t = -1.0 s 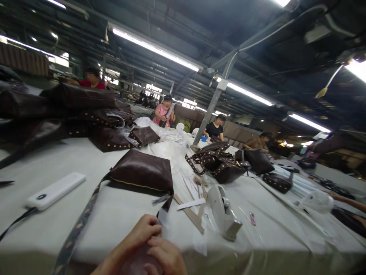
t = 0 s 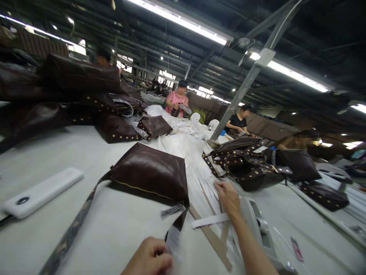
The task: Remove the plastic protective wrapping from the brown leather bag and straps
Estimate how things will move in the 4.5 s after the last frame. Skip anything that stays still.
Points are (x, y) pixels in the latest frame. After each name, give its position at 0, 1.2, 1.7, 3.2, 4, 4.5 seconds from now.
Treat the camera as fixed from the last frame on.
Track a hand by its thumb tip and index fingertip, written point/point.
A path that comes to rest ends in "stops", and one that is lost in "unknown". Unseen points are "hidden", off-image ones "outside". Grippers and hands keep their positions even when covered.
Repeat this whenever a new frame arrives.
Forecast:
right hand: (215, 187)/(215, 186) (183, 259)/(179, 261) outside (190, 251)/(185, 260) (167, 233)/(173, 237) (168, 229)/(169, 230)

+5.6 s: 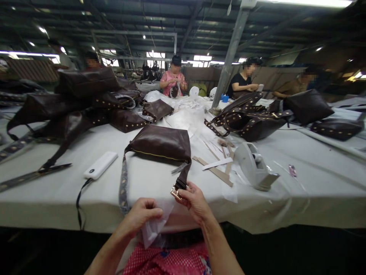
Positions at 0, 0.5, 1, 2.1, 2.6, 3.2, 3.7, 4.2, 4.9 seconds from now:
clear plastic sleeve: (156, 224) (160, 224) (163, 227) (163, 224) (167, 224) (168, 227) (167, 227) (167, 221) (167, 218)
left hand: (162, 213)/(158, 217) (168, 214)/(162, 217) (173, 215)/(167, 219) (174, 212)/(170, 213) (175, 211)/(172, 214) (178, 207)/(178, 209) (177, 200)/(178, 204) (176, 196)/(176, 201) (177, 195)/(178, 197)
right hand: (177, 191)/(180, 183) (179, 196)/(180, 185) (178, 198)/(180, 187) (178, 197)/(180, 188) (179, 198)/(181, 189) (178, 198)/(181, 190) (178, 199)/(180, 190) (180, 187)/(183, 193) (179, 186)/(180, 195)

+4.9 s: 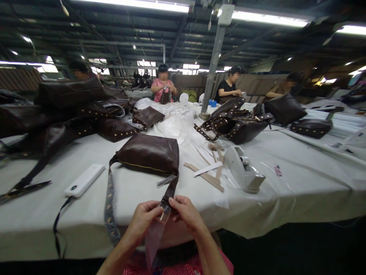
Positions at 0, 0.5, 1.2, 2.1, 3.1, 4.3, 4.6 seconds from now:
left hand: (166, 208)/(168, 210) (165, 203)/(161, 197) (167, 202)/(164, 203) (168, 206)/(167, 212) (168, 201)/(165, 200) (169, 203)/(166, 206) (169, 202)/(166, 205)
right hand: (168, 198)/(170, 207) (168, 200)/(171, 206) (165, 202)/(169, 208) (173, 189)/(174, 200) (170, 192)/(175, 194) (172, 206)/(175, 208) (172, 203)/(176, 208)

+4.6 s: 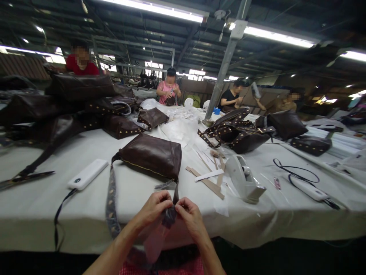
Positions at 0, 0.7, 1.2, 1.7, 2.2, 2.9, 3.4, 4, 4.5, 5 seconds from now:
brown leather bag with strap: (152, 156) (151, 157) (150, 158) (151, 158) (148, 159) (148, 161) (148, 161) (148, 161) (148, 162) (145, 161)
clear plastic sleeve: (159, 236) (165, 236) (161, 227) (163, 219) (161, 217) (162, 212) (166, 214) (164, 217) (165, 211) (160, 209)
left hand: (172, 204)/(169, 207) (172, 199)/(169, 201) (172, 211)/(171, 210) (169, 215)/(170, 206) (171, 202)/(170, 204) (167, 193)/(169, 196) (168, 197)/(166, 198) (168, 197)/(166, 204) (167, 201)/(170, 201) (161, 198)/(169, 194)
right hand: (175, 206)/(178, 210) (177, 200)/(179, 205) (176, 200)/(174, 202) (175, 197)/(174, 200) (176, 191)/(174, 192) (173, 192)/(174, 197) (172, 192)/(172, 194) (172, 188)/(171, 193) (172, 184)/(172, 188) (167, 191)/(164, 197)

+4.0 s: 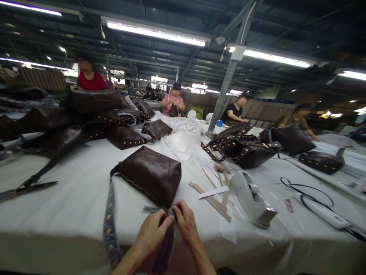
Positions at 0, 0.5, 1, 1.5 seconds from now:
clear plastic sleeve: (166, 239) (167, 233) (162, 230) (163, 222)
left hand: (171, 216)/(169, 223) (169, 221)/(173, 220) (164, 217)/(172, 212) (165, 236)/(164, 223)
right hand: (175, 206)/(174, 211) (175, 201)/(175, 206) (170, 209)/(167, 215) (167, 204)/(169, 212)

